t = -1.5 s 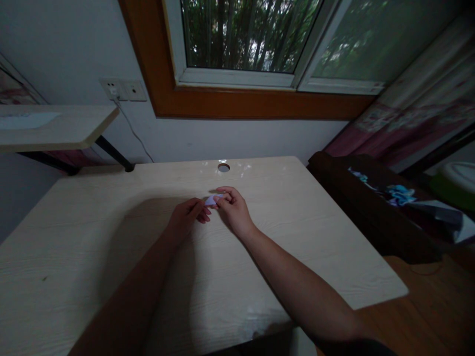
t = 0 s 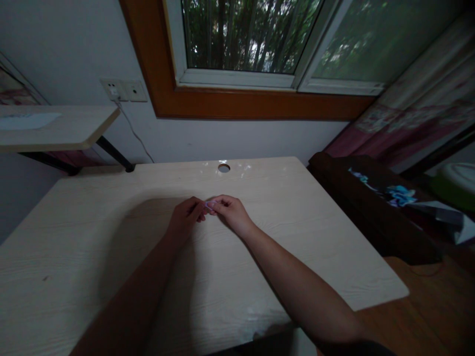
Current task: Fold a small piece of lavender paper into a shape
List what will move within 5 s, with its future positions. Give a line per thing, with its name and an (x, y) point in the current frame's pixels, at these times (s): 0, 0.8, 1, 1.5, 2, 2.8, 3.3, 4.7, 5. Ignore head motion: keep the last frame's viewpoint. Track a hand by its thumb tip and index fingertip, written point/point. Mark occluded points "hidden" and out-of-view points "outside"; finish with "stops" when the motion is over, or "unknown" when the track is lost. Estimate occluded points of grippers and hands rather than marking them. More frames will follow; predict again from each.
left hand: (205, 204)/(206, 210) (207, 206)/(206, 210) (205, 205)/(206, 210) (201, 201)/(203, 208) (206, 205)/(205, 209) (199, 198)/(199, 203) (206, 202)/(207, 206) stops
right hand: (209, 204)/(209, 206) (211, 203)/(209, 207) (211, 203)/(209, 207) (213, 200)/(211, 202) (211, 204)/(209, 205) (219, 196)/(216, 196) (211, 203)/(212, 194) (213, 199)/(215, 191) (213, 198)/(216, 191)

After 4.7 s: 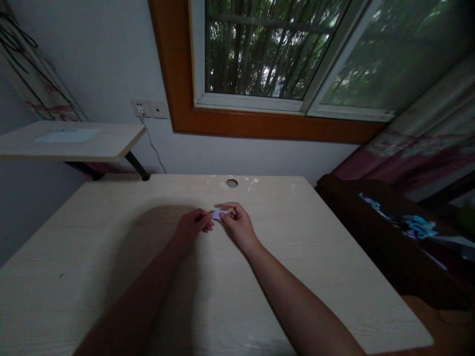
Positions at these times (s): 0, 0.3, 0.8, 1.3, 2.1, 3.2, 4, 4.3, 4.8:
left hand: (212, 215)/(212, 221) (210, 213)/(211, 220) (204, 208)/(205, 213) (209, 213)/(207, 216) (212, 219)/(210, 224) (213, 219)/(213, 215) (214, 218)/(213, 209) (213, 216)/(212, 214) (214, 220)/(214, 215)
right hand: (221, 215)/(223, 207) (221, 214)/(224, 207) (219, 217)/(219, 207) (216, 219)/(216, 216) (217, 219)/(215, 219) (221, 216)/(217, 213) (222, 218)/(216, 214) (221, 217)/(218, 212) (223, 215)/(221, 212)

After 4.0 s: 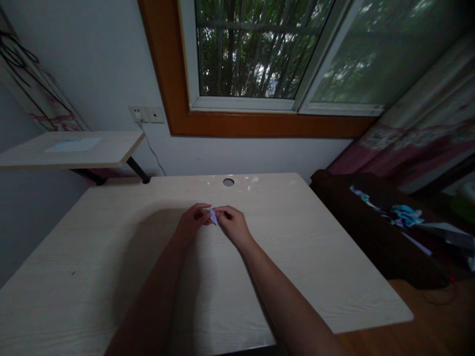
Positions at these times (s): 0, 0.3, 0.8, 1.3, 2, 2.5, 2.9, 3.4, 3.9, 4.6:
left hand: (211, 215)/(210, 207) (210, 213)/(210, 211) (211, 217)/(212, 212) (210, 216)/(210, 213) (208, 212)/(209, 215) (208, 213)/(210, 216) (208, 212)/(210, 218) (210, 214)/(210, 217) stops

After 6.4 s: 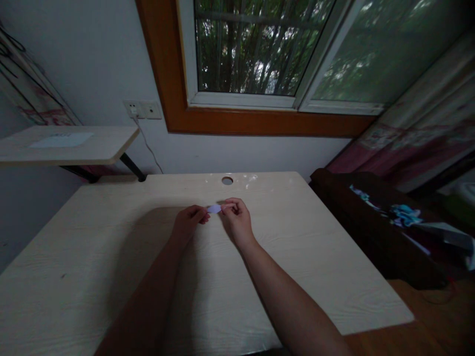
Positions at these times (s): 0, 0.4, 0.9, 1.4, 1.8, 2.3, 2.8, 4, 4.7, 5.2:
small lavender folded paper: (214, 209) (213, 208) (213, 206) (213, 208) (208, 209) (209, 206) (209, 206) (208, 207) (208, 216) (207, 218)
left hand: (207, 210)/(208, 214) (205, 207)/(206, 212) (199, 203)/(202, 205) (207, 211)/(208, 211) (207, 209)/(205, 210) (204, 208)/(200, 206) (207, 211)/(204, 205) (207, 209)/(205, 209) (208, 211)/(207, 212) (209, 212)/(208, 211)
right hand: (223, 207)/(226, 202) (223, 207)/(226, 202) (225, 205)/(228, 202) (222, 206)/(224, 203) (214, 212)/(215, 208) (216, 211)/(217, 206) (216, 211)/(216, 207) (214, 213)/(216, 206) (214, 213)/(212, 215) (212, 215)/(210, 216)

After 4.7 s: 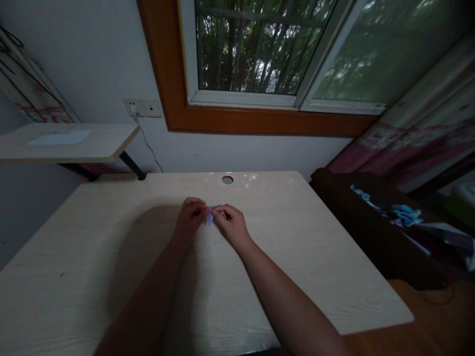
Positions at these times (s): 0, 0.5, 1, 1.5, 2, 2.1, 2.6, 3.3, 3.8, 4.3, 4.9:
small lavender folded paper: (209, 216) (208, 218) (208, 218) (208, 214) (209, 210) (209, 210) (213, 207) (212, 208) (211, 209) (212, 208) (213, 205)
right hand: (214, 212)/(212, 214) (213, 214)/(211, 216) (213, 214)/(211, 216) (214, 213)/(212, 212) (214, 213)/(215, 209) (215, 212)/(216, 208) (219, 210)/(217, 208) (221, 212)/(214, 214) (219, 214)/(212, 217) (222, 207)/(221, 203) (219, 208)/(222, 200)

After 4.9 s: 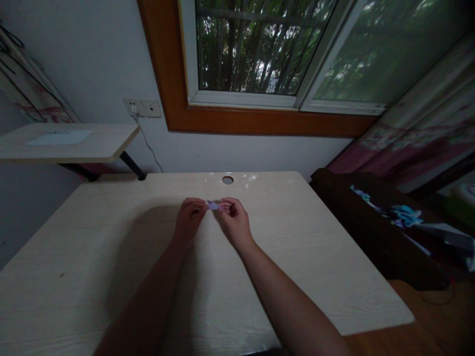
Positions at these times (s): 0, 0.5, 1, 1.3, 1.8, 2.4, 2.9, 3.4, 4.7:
left hand: (206, 207)/(207, 209) (206, 206)/(206, 208) (206, 206)/(206, 211) (206, 207)/(206, 208) (206, 207)/(207, 208) (210, 211)/(200, 197) (209, 210)/(201, 197) (205, 207)/(201, 197) (210, 211)/(208, 202)
right hand: (219, 209)/(222, 201) (220, 208)/(226, 198) (220, 209)/(222, 202) (218, 210)/(219, 205) (216, 209)/(214, 210) (214, 211)/(212, 211) (216, 210)/(214, 211) (218, 209)/(215, 209) (218, 208)/(216, 207)

